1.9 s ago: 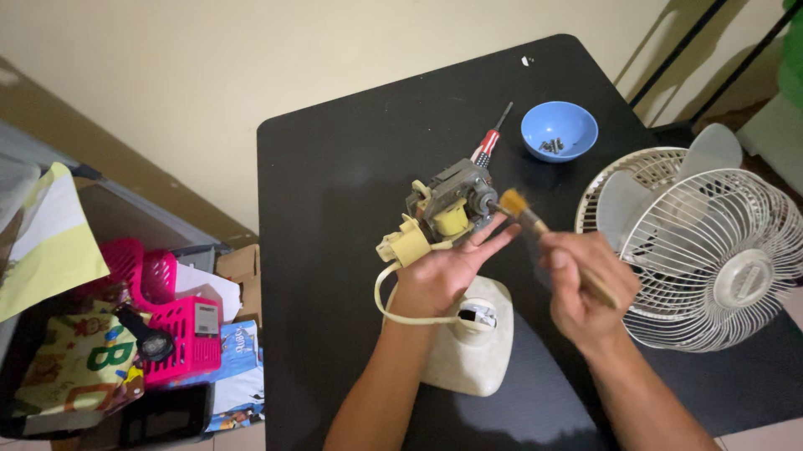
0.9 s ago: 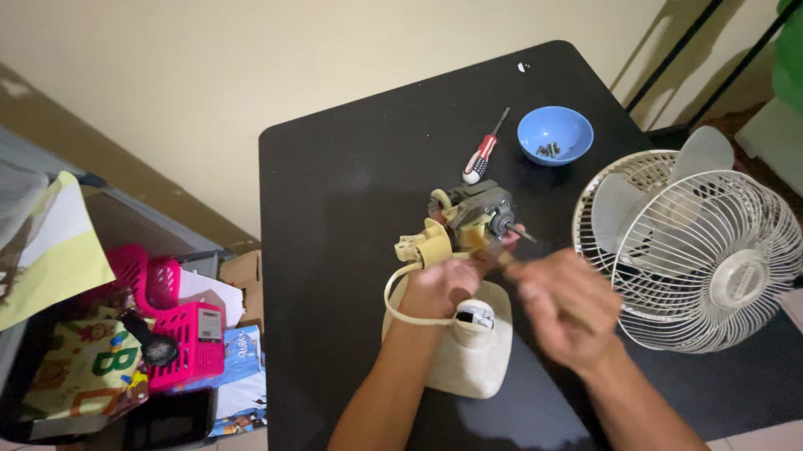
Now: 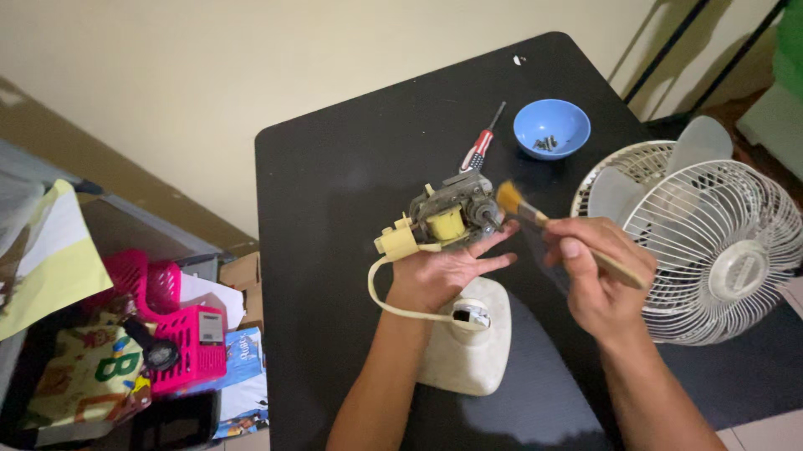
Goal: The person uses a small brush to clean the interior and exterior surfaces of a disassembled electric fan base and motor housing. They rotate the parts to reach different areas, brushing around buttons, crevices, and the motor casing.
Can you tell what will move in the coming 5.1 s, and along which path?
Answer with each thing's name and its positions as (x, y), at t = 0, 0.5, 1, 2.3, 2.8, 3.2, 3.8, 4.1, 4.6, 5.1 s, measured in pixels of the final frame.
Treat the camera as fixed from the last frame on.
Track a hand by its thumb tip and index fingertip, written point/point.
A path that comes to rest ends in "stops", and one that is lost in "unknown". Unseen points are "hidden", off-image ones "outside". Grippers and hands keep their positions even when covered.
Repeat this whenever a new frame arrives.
small wooden-handled paintbrush: (565, 234) (518, 273) (510, 282) (530, 254) (539, 240) (560, 239) (536, 239) (524, 204) (501, 255) (478, 289)
gray fan motor assembly: (453, 210) (450, 205) (462, 204) (413, 186) (418, 191) (433, 198) (433, 210) (439, 220) (438, 221) (437, 215)
left hand: (421, 204)/(479, 196) (434, 239)/(460, 191) (426, 216)/(466, 195) (434, 197)/(379, 167) (433, 199)/(386, 166) (438, 209)/(404, 169) (409, 208)/(410, 169) (403, 213)/(423, 174) (394, 203)/(430, 176) (391, 203)/(423, 175)
right hand: (567, 240)/(553, 232) (520, 267)/(510, 259) (515, 276)/(507, 266) (529, 246)/(517, 242) (548, 234)/(533, 226) (563, 236)/(545, 230) (528, 242)/(521, 233) (516, 206)/(511, 200) (484, 257)/(482, 240) (475, 295)/(471, 283)

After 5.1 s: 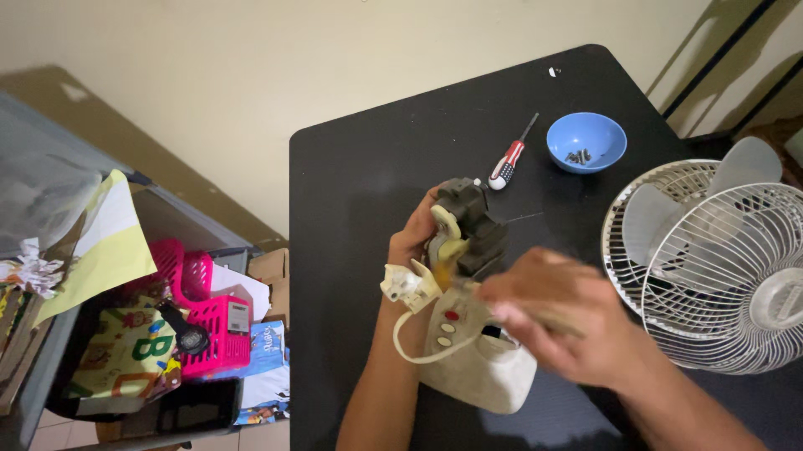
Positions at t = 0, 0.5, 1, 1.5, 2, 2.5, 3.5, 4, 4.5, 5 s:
small wooden-handled paintbrush: (504, 303) (499, 302) (582, 252) (587, 268) (599, 243) (581, 286) (597, 242) (616, 242) (525, 323) (522, 353)
gray fan motor assembly: (464, 229) (460, 230) (458, 237) (447, 249) (473, 262) (491, 282) (481, 283) (491, 287) (483, 242) (469, 224)
left hand: (420, 216)/(451, 191) (408, 205)/(452, 189) (409, 210)/(457, 194) (398, 220)/(453, 197) (434, 238)/(477, 211) (493, 287)/(508, 234) (452, 278)/(483, 225) (464, 284)/(496, 228) (473, 237)/(469, 188) (450, 210)/(452, 186)
right hand: (501, 309)/(497, 297) (502, 313)/(496, 294) (556, 259)/(555, 244) (570, 261)/(560, 263) (589, 243)/(576, 241) (560, 276)/(565, 266) (594, 236)/(580, 241) (612, 240)/(595, 247) (513, 330)/(503, 316) (504, 338)/(487, 326)

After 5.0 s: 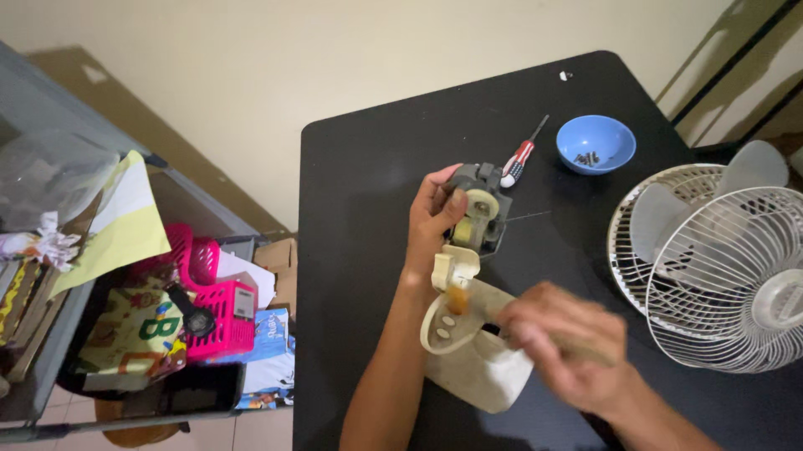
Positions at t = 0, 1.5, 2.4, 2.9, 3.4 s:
small wooden-handled paintbrush: (529, 331) (541, 304) (545, 288) (545, 250) (508, 196)
gray fan motor assembly: (478, 208) (453, 194) (399, 194) (370, 194) (385, 198)
white fan base with buttons: (481, 350) (481, 350) (481, 350) (493, 305) (482, 292)
left hand: (460, 193)/(462, 170) (478, 194)/(425, 173) (418, 187)/(352, 179) (388, 185)/(318, 186) (412, 192)/(338, 197)
right hand: (513, 315)/(496, 304) (531, 302)/(533, 288) (520, 337)/(532, 272) (527, 286)/(528, 241) (464, 273)/(486, 186)

